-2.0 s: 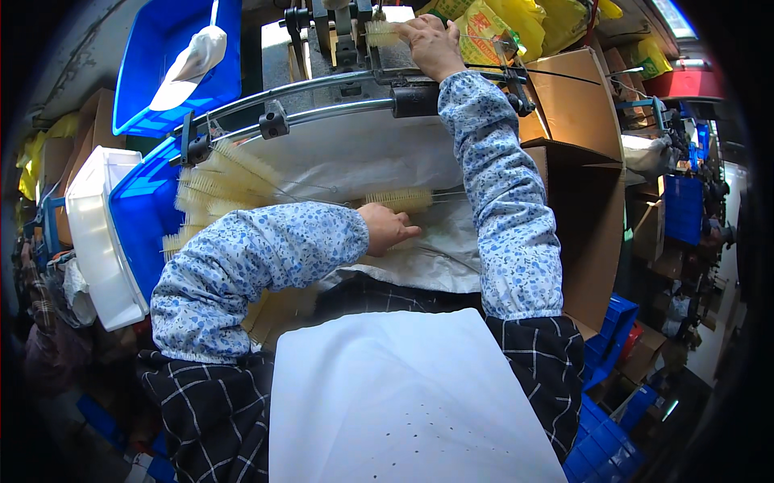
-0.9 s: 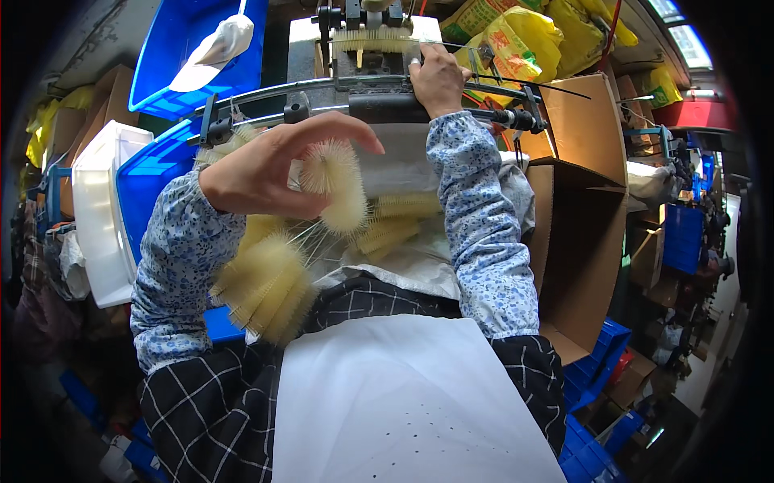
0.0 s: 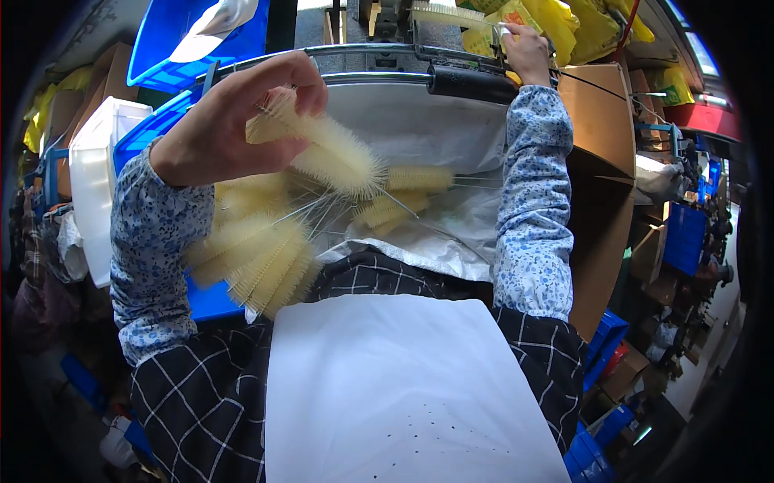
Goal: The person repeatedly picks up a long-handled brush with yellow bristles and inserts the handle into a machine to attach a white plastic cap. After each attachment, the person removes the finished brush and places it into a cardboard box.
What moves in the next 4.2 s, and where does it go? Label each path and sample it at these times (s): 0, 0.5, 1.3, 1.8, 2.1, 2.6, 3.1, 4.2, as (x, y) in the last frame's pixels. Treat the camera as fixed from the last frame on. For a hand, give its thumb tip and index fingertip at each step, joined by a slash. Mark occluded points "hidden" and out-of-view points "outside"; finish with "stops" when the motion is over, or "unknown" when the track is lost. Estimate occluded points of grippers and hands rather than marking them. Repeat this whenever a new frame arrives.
yellow bottle brush: (451, 16) (424, 177) stops
yellow bottle brush: (324, 150) (380, 166) (432, 24) (432, 18) (430, 19) (429, 21) (468, 67) (431, 19)
left hand: (285, 148)/(296, 116) (337, 158)/(356, 120) (248, 292)/(277, 237) (272, 234)/(307, 194) (262, 248)/(286, 193) (417, 113)/(432, 80) (449, 45)/(440, 65) (424, 91)/(435, 69)
right hand: (497, 33)/(500, 26) (501, 138)/(483, 108) (452, 34)/(441, 18) (450, 23)/(435, 11) (439, 26)/(429, 14) (435, 27)/(434, 21) (482, 85)/(474, 53) (455, 32)/(446, 18)

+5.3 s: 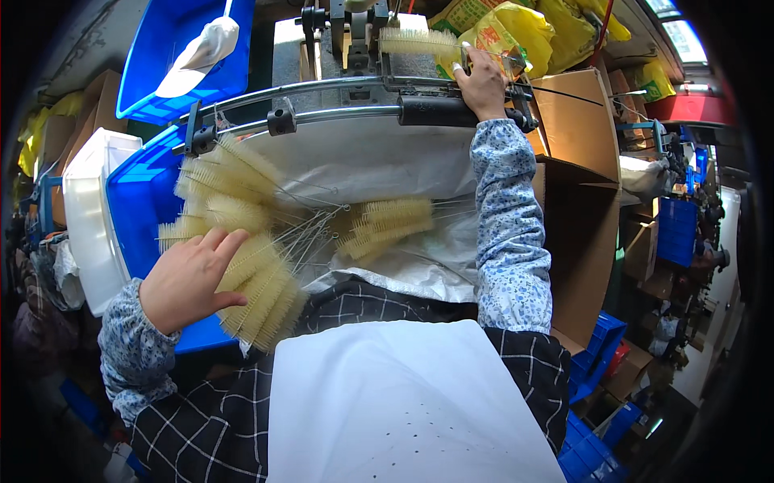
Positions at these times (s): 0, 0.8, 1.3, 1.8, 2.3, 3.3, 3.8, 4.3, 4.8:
yellow bottle brush: (420, 42) (348, 39) (386, 38) (451, 39) (440, 78) (403, 210) stops
yellow bottle brush: hidden (211, 247) (236, 239) (245, 238) (344, 229) (404, 38) (422, 40) (388, 37) (338, 32)
yellow bottle brush: hidden hidden hidden hidden hidden (240, 261) (239, 239) (211, 265) (273, 264)
sliding machine carriage with black sleeve: (438, 111) (366, 108) (403, 107) (456, 106) (440, 109) (440, 109) (442, 107) (409, 105) (349, 104)
left hand: (242, 306)/(243, 237) (180, 290)/(166, 264) (204, 278)/(185, 244) (199, 243)/(198, 192) (329, 241)/(326, 208) (224, 292)/(216, 257) (197, 278)/(202, 233) (175, 292)/(160, 244) (228, 289)/(228, 236)
right hand: (454, 64)/(465, 45) (392, 57)/(399, 42) (426, 59)/(432, 44) (497, 53)/(494, 43) (371, 234)/(349, 212) (423, 46)/(417, 34) (459, 62)/(469, 44) (432, 58)/(439, 42) (382, 52)/(389, 37)

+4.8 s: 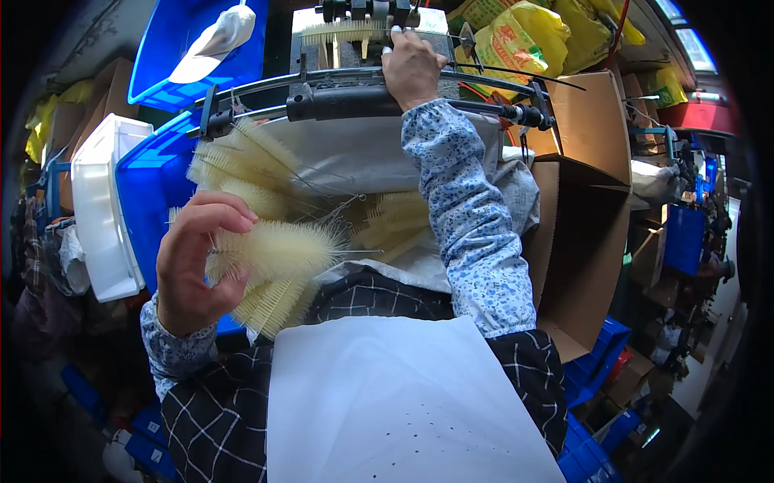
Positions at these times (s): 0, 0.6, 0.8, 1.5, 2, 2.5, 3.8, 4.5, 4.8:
yellow bottle brush: (345, 33) (441, 35) (463, 37) (400, 206) stops
yellow bottle brush: (276, 252) (245, 206) (271, 191) (429, 46) (422, 45) (421, 35) (340, 34) (437, 35) (452, 106)
yellow bottle brush: hidden hidden hidden (245, 203) (245, 202) (217, 209) (220, 209) (237, 172) (286, 164)
sliding machine carriage with black sleeve: (354, 103) (462, 103) (461, 104) (450, 105) (450, 105) (450, 105) (351, 103) (452, 107) (439, 109)
left hand: (235, 273)/(236, 228) (197, 228)/(185, 194) (209, 210)/(205, 175) (235, 208)/(232, 177) (224, 207)/(223, 187) (180, 218)/(174, 192) (180, 213)/(173, 193) (191, 181)/(191, 143) (243, 163)/(244, 137)
right hand: (388, 51)/(395, 36) (492, 47)/(493, 39) (511, 62)/(507, 55) (453, 64)/(446, 46) (442, 57)/(434, 41) (446, 43)/(443, 32) (383, 51)/(392, 35) (491, 45)/(495, 38) (511, 106)/(508, 90)

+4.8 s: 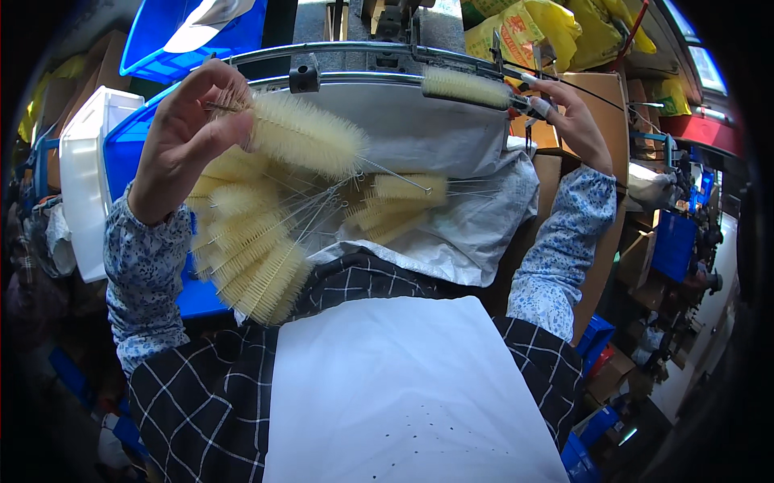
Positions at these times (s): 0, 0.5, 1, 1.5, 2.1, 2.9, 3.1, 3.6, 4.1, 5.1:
yellow bottle brush: (466, 88) (412, 180) (412, 180) (412, 180) (412, 180) (412, 180) (412, 180) (412, 180) hidden hidden
yellow bottle brush: (296, 130) (442, 29) (430, 21) (435, 14) (429, 13) (367, 5) (413, 11) (458, 19) (448, 52) (412, 162)
yellow bottle brush: hidden hidden (224, 172) (185, 156) (183, 161) (218, 150) (199, 152) (267, 137) (338, 142) (427, 15)
sliding machine carriage with black sleeve: (466, 95) (466, 95) (466, 95) (466, 95) (444, 83) (380, 75) (432, 81) (469, 86) stops
left hand: (245, 126)/(249, 97) (232, 144)/(226, 110) (208, 187)/(209, 156) (157, 162)/(155, 124) (139, 177)/(135, 129) (174, 164)/(178, 104) (148, 167)/(154, 112) (206, 139)/(229, 91) (331, 156)/(335, 100) (227, 198)/(227, 183)
right hand: (530, 94)/(527, 78) (463, 53)/(457, 35) (455, 36)/(449, 22) (468, 30)/(466, 10) (469, 39)/(477, 23) (415, 28)/(424, 14) (458, 35)/(465, 20) (521, 41)/(518, 34) (373, 140)/(359, 120) (453, 24)/(439, 9)

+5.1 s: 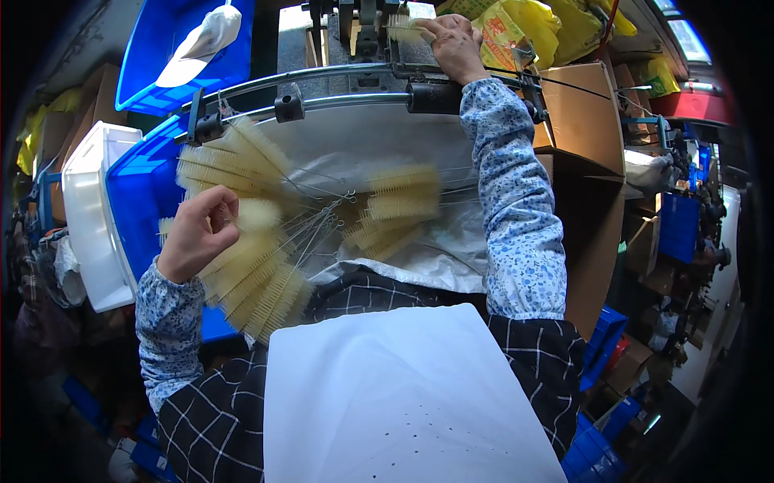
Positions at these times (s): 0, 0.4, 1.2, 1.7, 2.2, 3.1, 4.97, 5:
yellow bottle brush: (408, 29) (426, 32) (367, 25) (372, 26) (437, 26) (403, 178) hidden hidden
yellow bottle brush: (252, 216) (183, 215) (195, 223) (201, 223) (219, 190) (414, 40) (348, 27) (342, 27)
yellow bottle brush: hidden hidden hidden hidden hidden (249, 241) (218, 221) (221, 221)
sliding machine carriage with black sleeve: (440, 98) (446, 99) (386, 95) (389, 98) (454, 96) (441, 100) (366, 99) (360, 99)
left hand: (227, 227)/(227, 212) (136, 247)/(121, 229) (139, 268)/(121, 231) (147, 261)/(132, 228) (155, 208)/(163, 148) (235, 270)/(234, 224) (199, 253)/(183, 203) (202, 252)/(186, 202)
right hand: (433, 36)/(417, 23) (463, 50)/(472, 27) (412, 47)/(421, 28) (415, 46)/(423, 30) (496, 40)/(490, 30) (434, 52)/(431, 36) (392, 48)/(401, 31) (388, 48)/(396, 30)

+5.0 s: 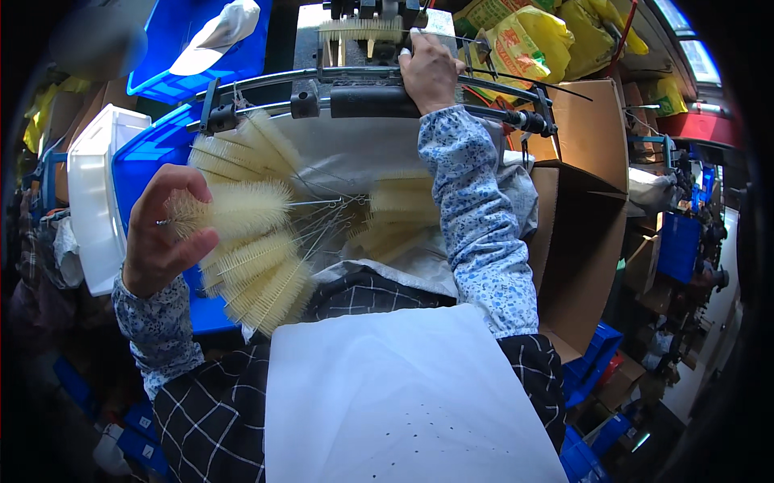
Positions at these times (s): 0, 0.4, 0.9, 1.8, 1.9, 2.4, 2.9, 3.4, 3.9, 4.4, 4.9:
yellow bottle brush: (362, 29) (380, 31) (442, 35) (404, 184) stops
yellow bottle brush: (232, 211) (234, 211) (246, 195) (429, 46) (424, 42) (416, 35) (436, 38) (413, 35) (353, 28) (433, 37) (454, 97)
yellow bottle brush: hidden hidden hidden (211, 217) (207, 219) (197, 208) (195, 197) (190, 202) (209, 195) (201, 199) (267, 184)
sliding machine carriage with black sleeve: (374, 101) (393, 103) (461, 106) (448, 107) (448, 107) (448, 107) (452, 107) (428, 104) (361, 99) (454, 108) (459, 113)
left hand: (212, 242)/(198, 190) (213, 242)/(200, 191) (194, 226)/(198, 173) (199, 224)/(187, 177) (196, 231)/(186, 191) (173, 227)/(171, 193) (161, 221)/(154, 180) (159, 225)/(152, 180) (174, 219)/(170, 170) (167, 219)/(159, 173) (227, 199)/(225, 150)
right hand: (405, 53)/(414, 35) (422, 53)/(431, 38) (499, 51)/(501, 42) (450, 62)/(445, 49) (448, 59)/(442, 44) (441, 47)/(429, 33) (473, 63)/(487, 45) (452, 55)/(459, 41) (398, 48)/(407, 35) (476, 60)/(483, 48) (519, 114)/(514, 92)

